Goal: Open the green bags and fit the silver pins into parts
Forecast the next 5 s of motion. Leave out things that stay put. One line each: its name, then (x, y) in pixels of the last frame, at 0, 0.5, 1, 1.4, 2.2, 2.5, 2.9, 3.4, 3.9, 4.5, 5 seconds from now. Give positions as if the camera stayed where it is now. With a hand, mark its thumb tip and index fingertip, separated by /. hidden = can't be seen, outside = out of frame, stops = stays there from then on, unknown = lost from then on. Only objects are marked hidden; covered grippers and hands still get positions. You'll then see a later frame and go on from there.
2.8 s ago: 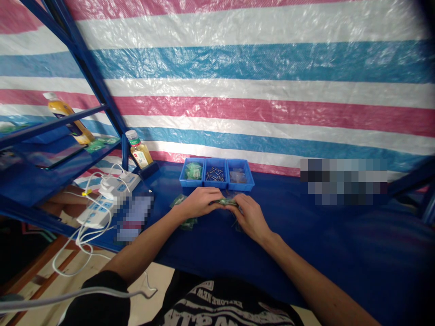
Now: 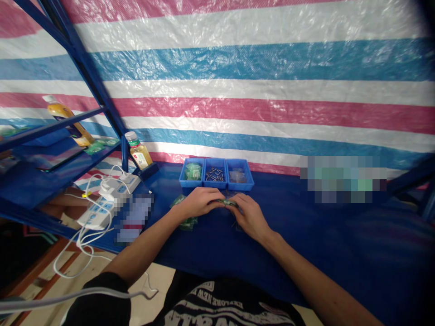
small green plastic bag: (227, 203) (224, 203) (228, 204) (229, 202) (224, 197) (226, 195) (226, 195) (224, 205) (216, 180) (194, 167) (195, 167)
left hand: (224, 205)/(225, 204) (225, 208)/(226, 205) (224, 205)/(226, 204) (224, 203)/(226, 203) (217, 190)/(225, 184) (224, 196)/(224, 182) (221, 195)/(223, 183) (224, 205)/(222, 207) (216, 186)/(210, 181) (194, 170)/(196, 170) (197, 174)/(197, 168)
right hand: (228, 206)/(227, 208) (227, 206)/(227, 210) (226, 206)/(231, 210) (227, 204)/(229, 204) (236, 203)/(226, 194) (235, 202)/(229, 187) (230, 203)/(231, 207) (228, 206)/(226, 208) (230, 202)/(231, 193) (229, 204)/(228, 197) (229, 204)/(227, 200)

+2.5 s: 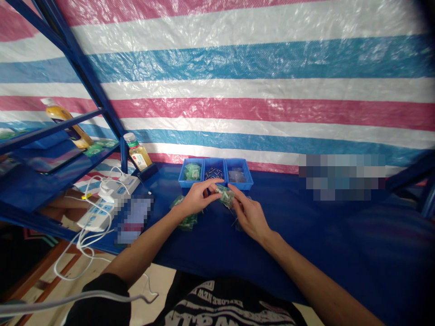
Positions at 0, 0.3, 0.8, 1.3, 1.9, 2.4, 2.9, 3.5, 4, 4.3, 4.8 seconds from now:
small green plastic bag: (225, 195) (225, 194) (223, 204) (215, 180) (193, 168) stops
small green plastic bag: hidden hidden hidden hidden (190, 208) (190, 208) (190, 208) (191, 208) (191, 207) (200, 202) (231, 199)
left hand: (223, 196)/(223, 182) (220, 194)/(222, 183) (223, 205)/(222, 207) (215, 186)/(209, 181) (193, 170)/(195, 170) (196, 174)/(196, 168) (202, 198)/(202, 198) (199, 204)/(196, 204) (198, 201)/(195, 202) (208, 195)/(205, 196) (221, 198)/(221, 199)
right hand: (234, 202)/(228, 187) (229, 203)/(231, 207) (228, 206)/(226, 208) (229, 202)/(230, 192) (228, 204)/(227, 197) (228, 204)/(226, 199) (228, 204)/(226, 206) (227, 204)/(225, 206) (227, 205)/(225, 206) (224, 208)/(223, 206) (227, 203)/(229, 188)

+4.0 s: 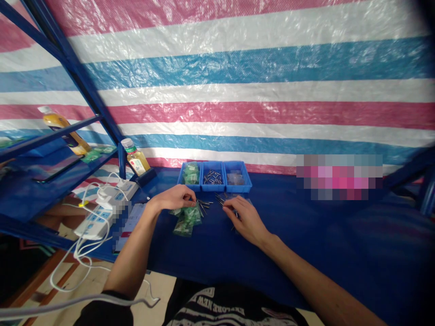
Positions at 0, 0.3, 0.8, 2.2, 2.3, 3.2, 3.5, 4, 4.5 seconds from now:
small green plastic bag: (190, 213) (199, 207) (230, 204) (226, 203) (226, 204) (226, 203) (224, 200) (225, 204) (227, 206)
left hand: (197, 206)/(194, 207) (207, 199)/(204, 201) (220, 203)/(220, 204) (220, 204)/(221, 204) (220, 204)/(221, 204) (222, 205)/(217, 207) (221, 205)/(213, 209) (222, 206)/(223, 206) (224, 209)/(222, 210)
right hand: (226, 209)/(224, 211) (223, 212)/(222, 210) (227, 207)/(228, 192) (227, 207)/(228, 199) (227, 206)/(226, 205) (223, 215)/(224, 195) (230, 208)/(223, 201) (228, 208)/(224, 204) (228, 209)/(228, 210)

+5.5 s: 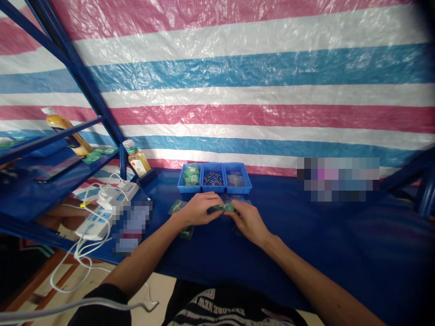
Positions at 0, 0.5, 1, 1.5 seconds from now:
right hand: (227, 210)/(230, 216) (225, 211)/(226, 212) (226, 211)/(228, 215) (227, 210)/(225, 206)

